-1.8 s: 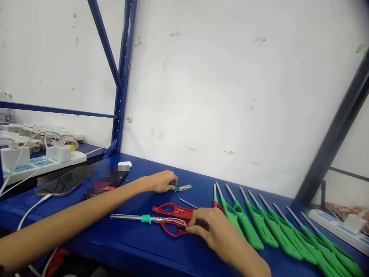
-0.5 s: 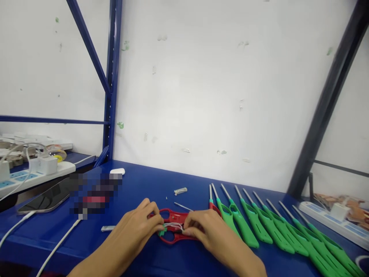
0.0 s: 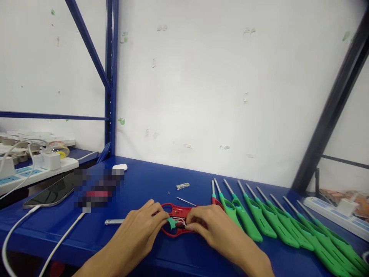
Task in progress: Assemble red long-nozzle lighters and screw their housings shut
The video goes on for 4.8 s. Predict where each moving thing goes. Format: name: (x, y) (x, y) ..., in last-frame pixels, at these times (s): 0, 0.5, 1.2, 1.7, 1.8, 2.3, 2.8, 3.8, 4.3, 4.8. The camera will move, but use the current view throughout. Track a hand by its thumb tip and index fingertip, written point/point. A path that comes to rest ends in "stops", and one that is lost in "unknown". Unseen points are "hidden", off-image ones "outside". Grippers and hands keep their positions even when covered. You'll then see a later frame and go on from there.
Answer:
metal nozzle with green collar: (118, 222) (121, 222) (126, 217) stops
left hand: (161, 218)/(168, 223) (166, 219)/(172, 227) (165, 217)/(175, 222) (165, 216)/(176, 222) (164, 217)/(177, 221) (173, 228)/(180, 226) (173, 228)/(181, 226) (172, 226)/(178, 225) (171, 226)/(178, 232) (171, 225)/(173, 232)

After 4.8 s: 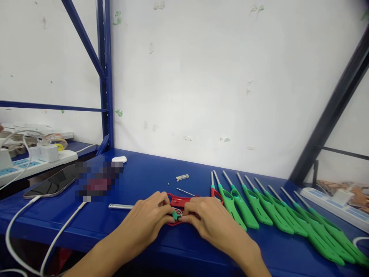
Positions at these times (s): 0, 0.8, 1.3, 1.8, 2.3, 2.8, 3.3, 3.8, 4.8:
metal nozzle with green collar: (125, 206) (125, 206) (125, 206) (125, 206) (125, 206) (139, 206) (135, 207) (135, 212) (137, 211)
left hand: (170, 214)/(173, 220) (171, 214)/(177, 220) (173, 218)/(177, 217) (172, 216)/(178, 218) (174, 219)/(178, 221) (154, 206)/(158, 211) (157, 207)/(158, 215) (162, 207)/(162, 213) (178, 181)/(176, 179)
right hand: (183, 215)/(187, 225) (186, 213)/(188, 221) (184, 214)/(187, 222) (186, 215)/(185, 224) (183, 220)/(190, 230) (184, 226)/(188, 227) (184, 224)/(186, 226) (189, 205)/(189, 209) (186, 181)/(185, 175)

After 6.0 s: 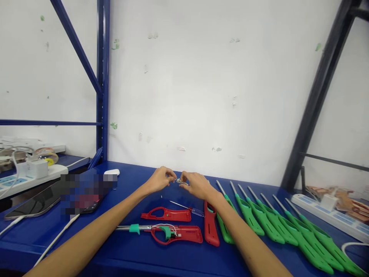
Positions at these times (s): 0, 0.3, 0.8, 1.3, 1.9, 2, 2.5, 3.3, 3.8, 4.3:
clear fuel cartridge: (181, 182) (180, 181) (182, 181) (182, 180) (178, 178) (178, 178) (180, 174) (181, 174) (189, 170) (187, 223)
left hand: (179, 179)/(178, 176) (180, 180)/(179, 177) (182, 180)/(181, 178) (183, 178)/(182, 176) (180, 174)/(180, 171) (180, 174)/(180, 171) (179, 173)/(179, 171) (173, 170)/(171, 165) (167, 164)/(166, 164) (159, 224)/(167, 228)
right hand: (181, 186)/(181, 181) (182, 185)/(182, 179) (182, 185)/(182, 179) (183, 183)/(182, 177) (180, 183)/(178, 178) (180, 184)/(178, 178) (180, 182)/(180, 177) (182, 175)/(173, 171) (184, 163)/(186, 170) (182, 227)/(179, 230)

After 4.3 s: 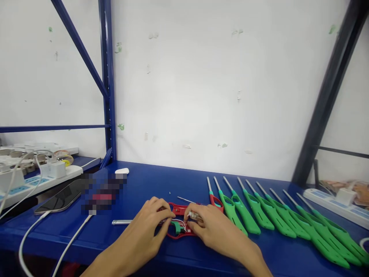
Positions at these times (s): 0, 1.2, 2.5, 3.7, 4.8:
clear fuel cartridge: (195, 217) (185, 221) (186, 201) (184, 212) (181, 216)
left hand: (168, 218)/(176, 222) (175, 233)/(176, 225) (168, 223)/(180, 221) (169, 218)/(177, 219) (168, 218)/(176, 221)
right hand: (191, 221)/(188, 224) (185, 221)/(186, 228) (193, 204)/(180, 197) (187, 211)/(179, 214) (185, 218)/(175, 218)

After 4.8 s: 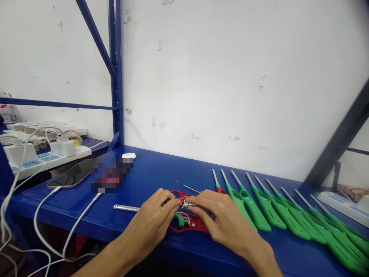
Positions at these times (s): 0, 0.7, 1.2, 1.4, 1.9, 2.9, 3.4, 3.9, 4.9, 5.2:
clear fuel cartridge: (190, 205) (190, 206) (198, 209) (200, 209) (199, 215) (203, 219) (200, 221) (203, 219) (201, 224) (199, 225)
metal nozzle with green collar: (131, 209) (131, 209) (139, 209) (140, 210) (140, 208) (135, 205) (136, 203) (137, 202) stops
left hand: (176, 205)/(184, 209) (177, 206)/(182, 213) (165, 211)/(173, 210) (159, 212)/(166, 219) (167, 215)/(168, 218) (174, 214)/(180, 218) stops
right hand: (194, 207)/(183, 206) (192, 208)/(181, 206) (194, 209)/(189, 210) (196, 210)/(191, 212) (195, 216)/(190, 218) (200, 223)/(199, 221) (201, 220)/(197, 222) (202, 220)/(197, 222) (201, 219)/(196, 226) (204, 220)/(198, 231)

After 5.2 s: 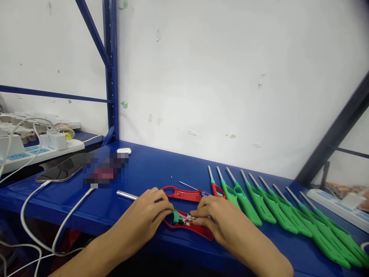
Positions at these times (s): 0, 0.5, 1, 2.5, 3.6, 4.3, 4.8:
clear fuel cartridge: (193, 219) (191, 220) (199, 222) hidden hidden hidden hidden
red housing cover half: (180, 194) (180, 194) (180, 194) (183, 216) (183, 218) (184, 215) (186, 217)
metal nozzle with green collar: (132, 197) (132, 197) (132, 197) (123, 194) (120, 194) (129, 194) (143, 201)
left hand: (169, 206)/(173, 215) (166, 208)/(173, 215) (168, 208)/(174, 215) (157, 205)/(169, 202) (154, 204)/(169, 199) (158, 207)/(171, 216) (146, 202)/(151, 204)
right hand: (198, 214)/(192, 226) (195, 217)/(194, 228) (198, 197)/(190, 196) (190, 226)/(187, 220) (189, 220)/(189, 209) (186, 219)/(196, 232) (191, 233)/(195, 217)

